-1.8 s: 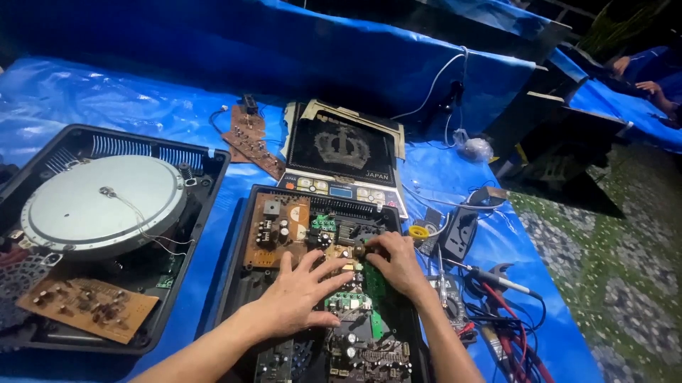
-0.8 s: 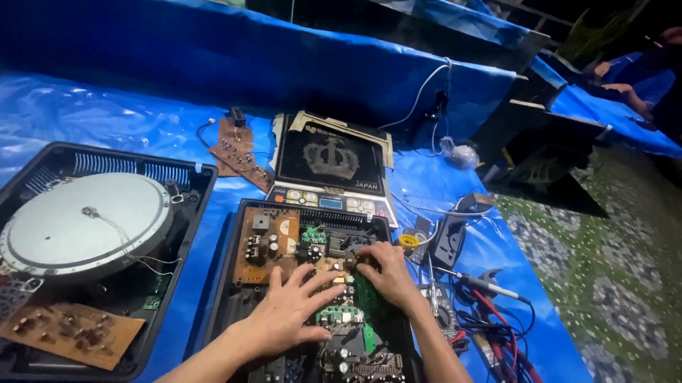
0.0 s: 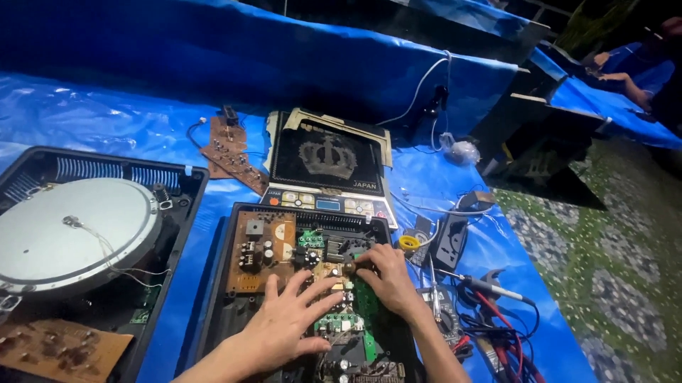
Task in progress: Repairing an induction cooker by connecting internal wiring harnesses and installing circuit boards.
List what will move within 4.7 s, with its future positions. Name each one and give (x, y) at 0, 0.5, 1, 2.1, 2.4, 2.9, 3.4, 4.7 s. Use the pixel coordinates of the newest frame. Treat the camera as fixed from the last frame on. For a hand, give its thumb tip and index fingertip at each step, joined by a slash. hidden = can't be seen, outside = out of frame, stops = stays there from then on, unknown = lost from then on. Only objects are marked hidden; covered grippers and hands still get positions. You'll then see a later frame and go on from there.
clear-handled screwdriver: (435, 292) (435, 292) (435, 292) (435, 292) (435, 292) (435, 292) (436, 290) (345, 333)
left hand: (330, 346)/(342, 293) (331, 345)/(343, 294) (332, 345)/(343, 294) (332, 346)/(344, 294) (333, 345)/(345, 293) (332, 346)/(346, 293) (321, 316)/(333, 263) (337, 328)/(331, 328)
right hand: (358, 271)/(358, 266) (358, 271)/(359, 268) (358, 270)/(359, 268) (360, 265)/(358, 268) (360, 268)/(360, 268) (359, 268)/(358, 267) (438, 245)/(436, 235) (364, 343)/(358, 333)

